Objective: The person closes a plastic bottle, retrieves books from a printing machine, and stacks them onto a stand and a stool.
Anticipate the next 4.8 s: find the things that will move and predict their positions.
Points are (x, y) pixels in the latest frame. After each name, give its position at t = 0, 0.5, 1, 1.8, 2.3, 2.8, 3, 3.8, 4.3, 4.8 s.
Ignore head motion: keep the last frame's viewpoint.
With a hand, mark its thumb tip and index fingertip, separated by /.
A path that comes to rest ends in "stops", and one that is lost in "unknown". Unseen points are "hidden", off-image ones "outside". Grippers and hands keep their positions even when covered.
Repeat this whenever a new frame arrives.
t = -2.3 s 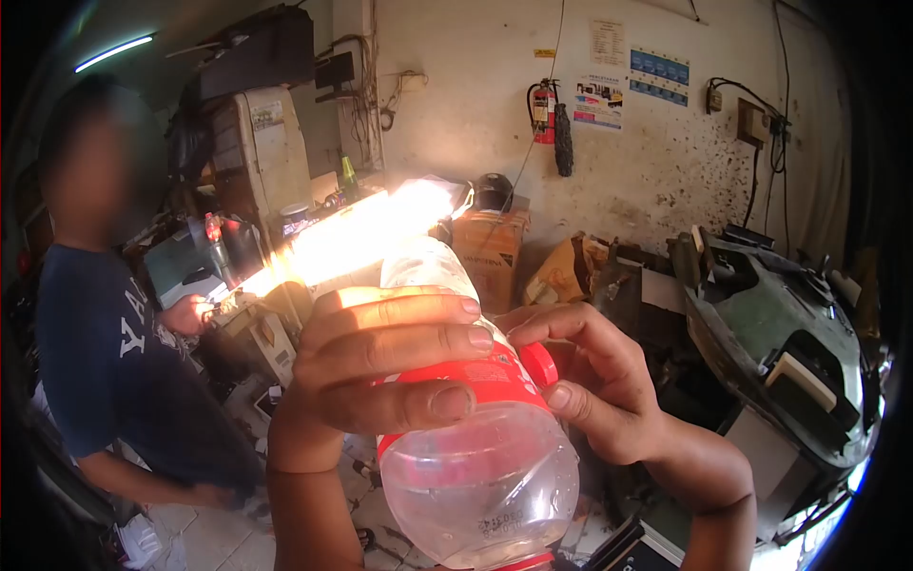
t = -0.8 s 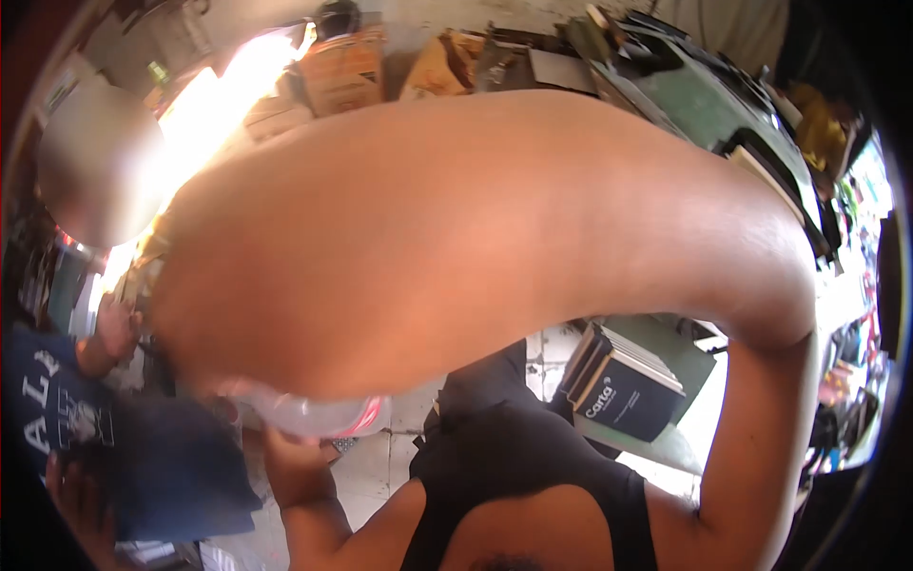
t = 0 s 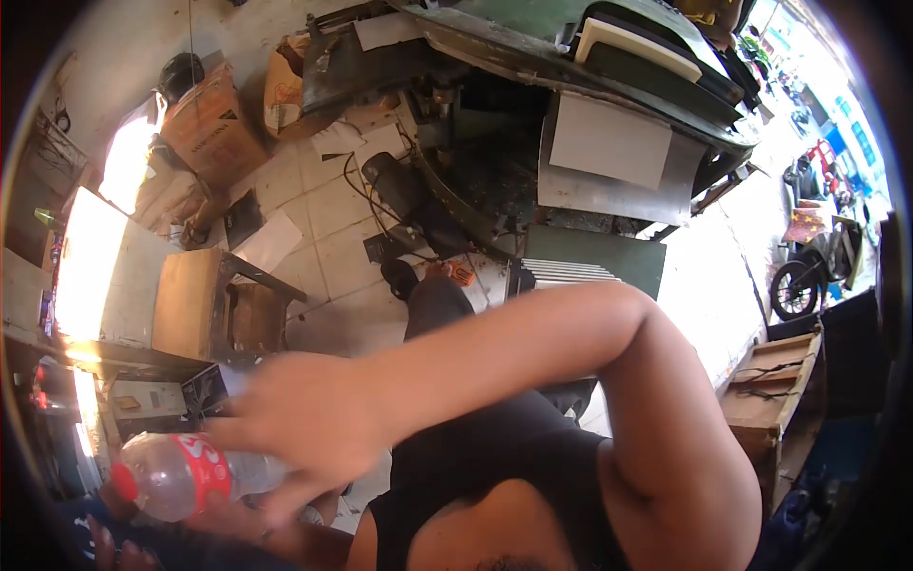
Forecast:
clear plastic bottle with red label: (193, 474) (194, 472) (107, 507) hidden hidden hidden hidden hidden hidden hidden
black Carta book: (611, 140) (611, 140) (620, 140) (614, 166) (649, 248) (565, 313) (562, 314) (564, 319) (558, 318) (566, 320)
left hand: (221, 487)/(187, 449) (169, 488)/(143, 452) (139, 570)/outside (354, 455)/(333, 450) (363, 409)/(352, 404) (367, 399)/(353, 391) (368, 381)/(353, 374) (417, 367)/(385, 340) (415, 364)/(385, 337) (416, 361)/(390, 322)
right hand: (288, 519)/(231, 433) (490, 369)/(476, 339) (638, 163)/(633, 157) (638, 179)/(639, 179) (684, 242)/(683, 209) (593, 310)/(597, 289) (587, 300)/(593, 285) (604, 294)/(609, 285) (600, 296)/(596, 288) (585, 209)/(581, 198)

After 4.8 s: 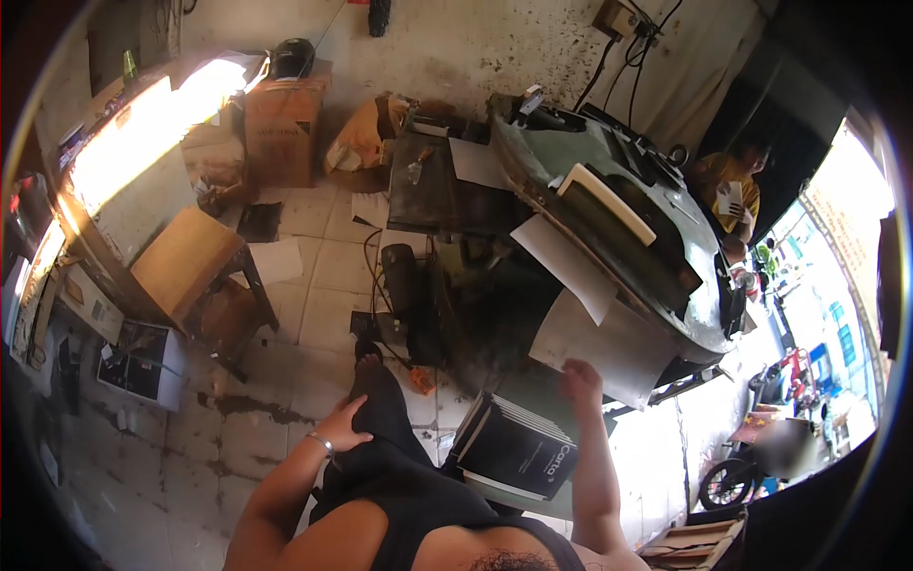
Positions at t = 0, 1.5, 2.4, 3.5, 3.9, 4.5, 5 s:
black Carta book: (566, 267) (609, 351) (529, 472) (507, 465) (508, 459) hidden hidden
stack of black books: hidden hidden (525, 458) (505, 452) (507, 448) (564, 431) (484, 443)
left hand: (371, 438)/(363, 395) (365, 440)/(357, 398) (493, 464)/(475, 406) (471, 450)/(472, 404) (475, 446)/(476, 420) (505, 462)/(553, 359) (412, 464)/(441, 505)
right hand: (567, 372)/(567, 362) (619, 371)/(617, 367) (542, 487)/(567, 478) (531, 478)/(543, 453) (533, 474)/(540, 452) (600, 444)/(619, 431) (554, 430)/(542, 414)

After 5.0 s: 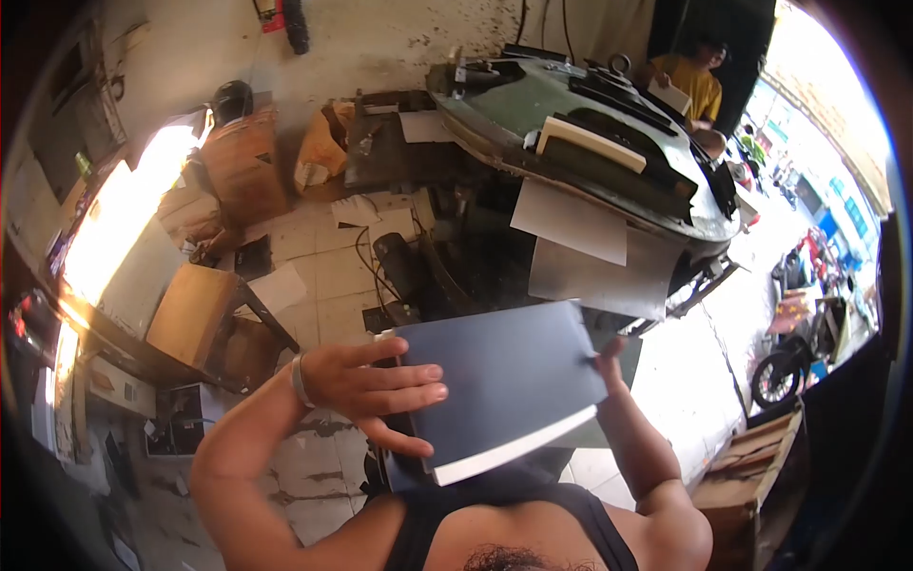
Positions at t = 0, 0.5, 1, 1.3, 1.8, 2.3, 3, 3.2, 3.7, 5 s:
stack of black books: (496, 388) (400, 420) (384, 419) (385, 421) (398, 427) (409, 418) (390, 416) (310, 392) (227, 404) (222, 391)
wooden stool: (214, 327) (214, 327) (217, 328) (220, 332) (226, 353) (259, 399) (294, 411) stops
black Carta book: hidden hidden hidden hidden hidden hidden hidden hidden (525, 196) (613, 243)
left hand: (410, 416)/(437, 445) (328, 427)/(327, 410) (181, 348)/(196, 359) (186, 341)/(198, 341) (206, 378)/(216, 372) (274, 447)/(305, 441) (331, 430)/(318, 403) (247, 423)/(242, 400) (191, 432)/(185, 422) (192, 427)/(159, 407)
right hand: (572, 361)/(558, 350) (451, 394)/(452, 358) (443, 389)/(444, 353) (441, 388)/(444, 354) (448, 391)/(450, 365) (455, 391)/(450, 365) (439, 388)/(441, 349) (345, 354)/(345, 310) (235, 361)/(251, 325) (623, 211)/(621, 202)

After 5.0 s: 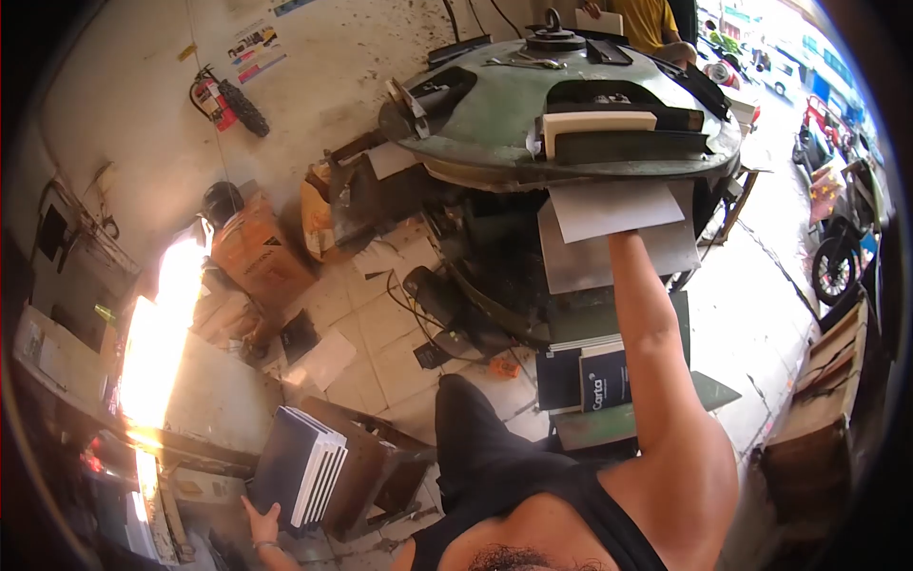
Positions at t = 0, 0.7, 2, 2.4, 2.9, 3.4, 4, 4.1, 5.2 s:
black Carta book: (613, 207) (618, 295) (614, 372) (600, 374) (591, 377) (581, 385) stops
left hand: (275, 506)/(242, 496) (316, 433)/(297, 421) (489, 453)/(484, 429) (490, 453)/(484, 428) (490, 453)/(484, 429) (495, 452)/(486, 425) outside unknown
right hand: (612, 169)/(607, 160) (640, 286)/(636, 268) (645, 369)/(666, 349) (635, 371)/(658, 353) (625, 374)/(650, 355) (626, 332)/(650, 308) (597, 179)/(587, 172) (587, 183)/(579, 178) (577, 239)/(571, 238)

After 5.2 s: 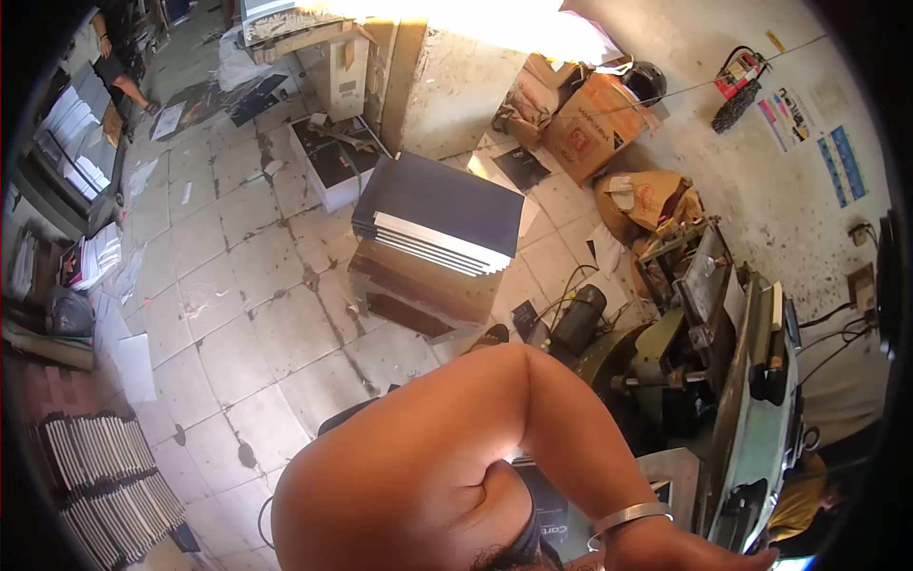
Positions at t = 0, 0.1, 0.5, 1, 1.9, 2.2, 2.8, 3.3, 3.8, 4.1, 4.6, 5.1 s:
black Carta book: hidden hidden (628, 521) (571, 527) (529, 514) (535, 514) (529, 506) stops
black and white cover sheet: hidden hidden hidden hidden hidden hidden (738, 291) (738, 291) (731, 304) (718, 315) (714, 333) (727, 385)
right hand: (649, 479)/(648, 472) (647, 484)/(645, 476) (616, 543)/(615, 538) (549, 546)/(542, 559) (514, 531)/(558, 556) (540, 531)/(577, 560) outside outside (647, 552)/(647, 569) (648, 554)/(647, 570) (648, 553)/outside (634, 477)/(643, 453)

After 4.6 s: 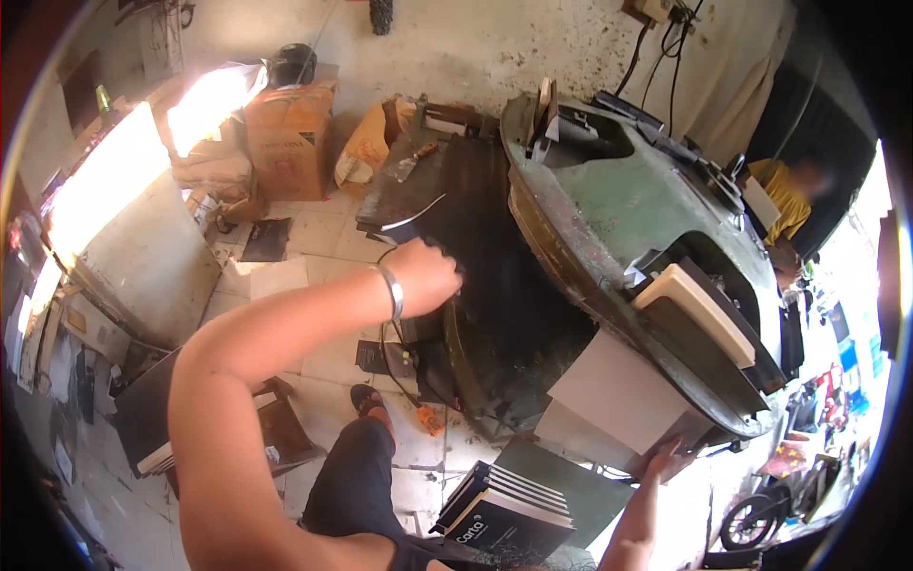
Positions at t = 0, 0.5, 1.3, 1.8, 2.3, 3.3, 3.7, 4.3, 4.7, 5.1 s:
black and white cover sheet: (464, 236) (430, 382) (451, 342) (478, 192) (482, 185) (481, 163) stops
left hand: (435, 288)/(445, 282) (298, 381)/(311, 367) (328, 518)/(311, 472) (369, 527)/(363, 481) (368, 523)/(362, 483) (363, 508)/(345, 470) (372, 523)/(367, 476) (370, 526)/(370, 486) (386, 526)/(389, 489) (376, 526)/(374, 486)
right hand: (683, 434)/(706, 441) (513, 492)/(512, 446) (490, 394)/(495, 377) (537, 235)/(539, 232) (486, 221)/(512, 207) (480, 201)/(508, 187) (414, 332)/(437, 293) outside/(458, 555) outside/(464, 553) (437, 570)/(466, 547)

